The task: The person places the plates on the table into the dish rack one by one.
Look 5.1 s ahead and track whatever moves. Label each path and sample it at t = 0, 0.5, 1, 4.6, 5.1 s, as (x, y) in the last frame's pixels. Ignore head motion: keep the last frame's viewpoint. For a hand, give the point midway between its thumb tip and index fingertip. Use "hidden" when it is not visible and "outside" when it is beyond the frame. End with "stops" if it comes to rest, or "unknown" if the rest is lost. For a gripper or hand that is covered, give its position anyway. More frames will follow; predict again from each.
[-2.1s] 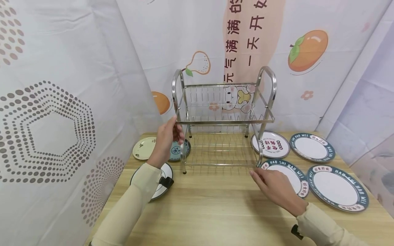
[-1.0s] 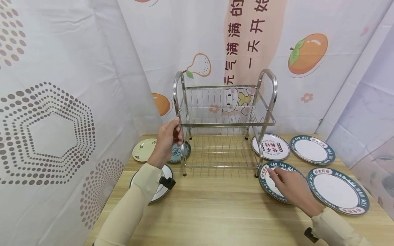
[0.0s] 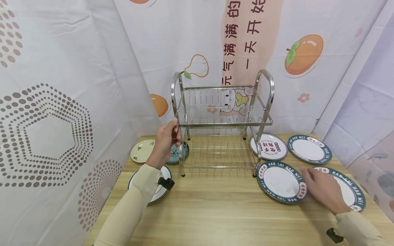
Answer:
white plate with teal lettered rim: (336, 189) (336, 189) (336, 189) (335, 177) (332, 173)
right hand: (306, 172) (324, 175) (342, 182) (366, 193) unknown

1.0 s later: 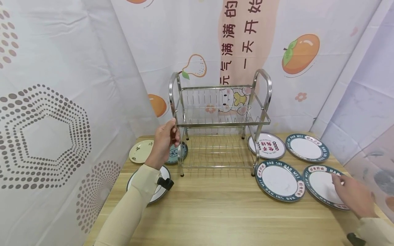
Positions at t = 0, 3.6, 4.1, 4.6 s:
white plate with teal lettered rim: (331, 187) (333, 175) (329, 171) (326, 166)
right hand: (339, 180) (363, 191) unknown

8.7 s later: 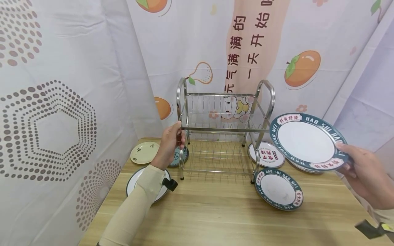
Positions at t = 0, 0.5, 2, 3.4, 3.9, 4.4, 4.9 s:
white plate with teal lettered rim: hidden (301, 137) (284, 122) (275, 101) (270, 96) (265, 97) (260, 102)

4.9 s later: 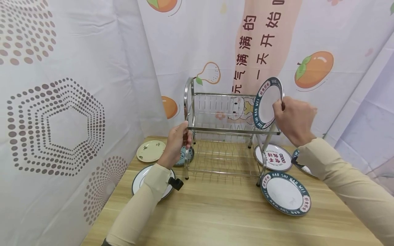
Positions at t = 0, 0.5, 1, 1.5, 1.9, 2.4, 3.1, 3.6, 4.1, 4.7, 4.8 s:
right hand: (285, 107) (281, 108) (279, 111) (284, 118) (297, 125) (308, 135) (319, 147) (326, 159) (328, 173) unknown

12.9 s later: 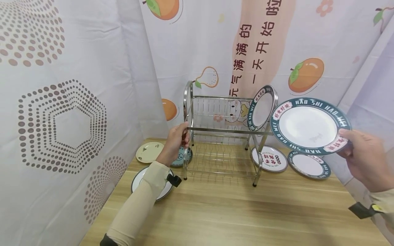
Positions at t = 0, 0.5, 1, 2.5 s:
white plate with teal lettered rim: hidden (302, 121) (295, 118) (276, 109)

